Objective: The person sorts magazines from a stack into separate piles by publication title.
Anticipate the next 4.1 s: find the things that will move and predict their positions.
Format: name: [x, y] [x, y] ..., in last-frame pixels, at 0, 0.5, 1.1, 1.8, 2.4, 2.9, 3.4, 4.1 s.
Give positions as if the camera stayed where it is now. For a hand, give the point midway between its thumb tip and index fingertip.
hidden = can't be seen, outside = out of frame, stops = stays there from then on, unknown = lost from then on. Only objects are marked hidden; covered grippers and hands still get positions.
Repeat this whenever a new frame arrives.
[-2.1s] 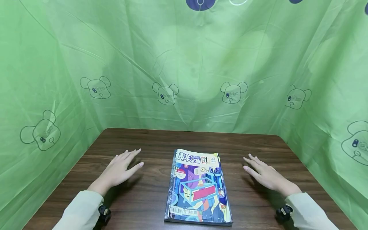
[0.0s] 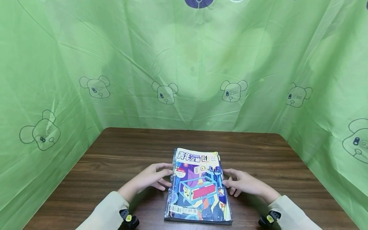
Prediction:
colorful illustrated magazine: [198, 182] [202, 182] [204, 181] [204, 181] [201, 179] [190, 174] [174, 171] [153, 166]
left hand: [171, 170] [175, 171] [178, 174] [180, 173] [178, 171] [167, 167] [152, 162] [130, 158]
right hand: [223, 177] [223, 178] [224, 176] [225, 175] [221, 172] [212, 169] [196, 166] [174, 162]

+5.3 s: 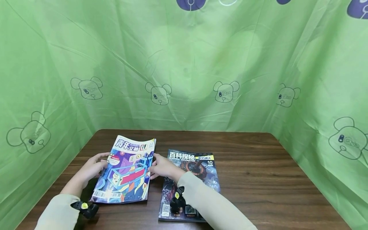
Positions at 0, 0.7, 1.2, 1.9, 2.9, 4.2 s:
left hand: [105, 160] [105, 162] [104, 166] [104, 163] [128, 157] [158, 170]
right hand: [148, 162] [146, 164] [147, 166] [149, 165] [159, 164] [193, 167]

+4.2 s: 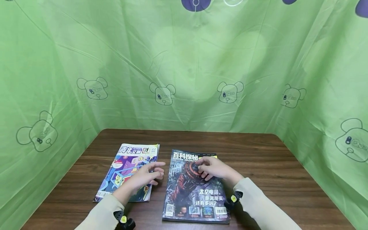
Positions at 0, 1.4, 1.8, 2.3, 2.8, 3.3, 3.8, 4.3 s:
dark science magazine: [195, 183] [195, 183] [197, 182] [199, 182] [201, 182] [205, 181] [210, 179] [218, 176]
left hand: [162, 170] [168, 176] [170, 176] [171, 175] [173, 175] [177, 175] [182, 174] [191, 173]
right hand: [196, 168] [218, 175] [219, 176] [221, 175] [223, 172] [227, 172] [232, 171] [241, 168]

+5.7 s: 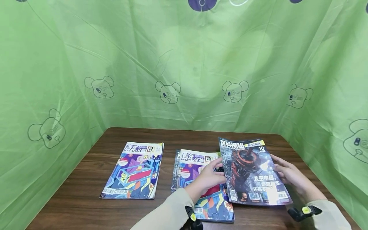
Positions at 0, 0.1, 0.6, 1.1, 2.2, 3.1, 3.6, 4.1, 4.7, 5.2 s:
dark science magazine: [251, 170] [253, 170] [256, 170] stops
left hand: [225, 171] [226, 171] [232, 170] [237, 170] [241, 174] [241, 173] [233, 172] [220, 168] [204, 166] [188, 166]

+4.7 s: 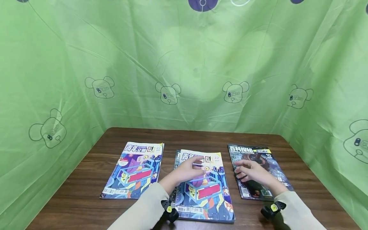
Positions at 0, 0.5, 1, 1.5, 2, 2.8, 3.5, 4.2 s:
left hand: [204, 166] [188, 166] [181, 169] [180, 170] [181, 173] [183, 172] [183, 172] [181, 168]
right hand: [236, 167] [230, 170] [227, 174] [225, 175] [226, 176] [226, 172] [226, 172] [224, 170]

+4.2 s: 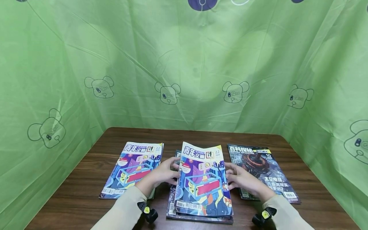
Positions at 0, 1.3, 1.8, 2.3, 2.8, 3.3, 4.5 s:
colorful illustrated magazine: [203, 178] [179, 173] [167, 173] [156, 171] [147, 169] [140, 168] [137, 168]
left hand: [180, 168] [157, 163] [146, 162] [134, 160] [124, 159] [116, 159] [113, 160]
right hand: [224, 170] [202, 165] [191, 165] [180, 163] [170, 161] [162, 159] [157, 161]

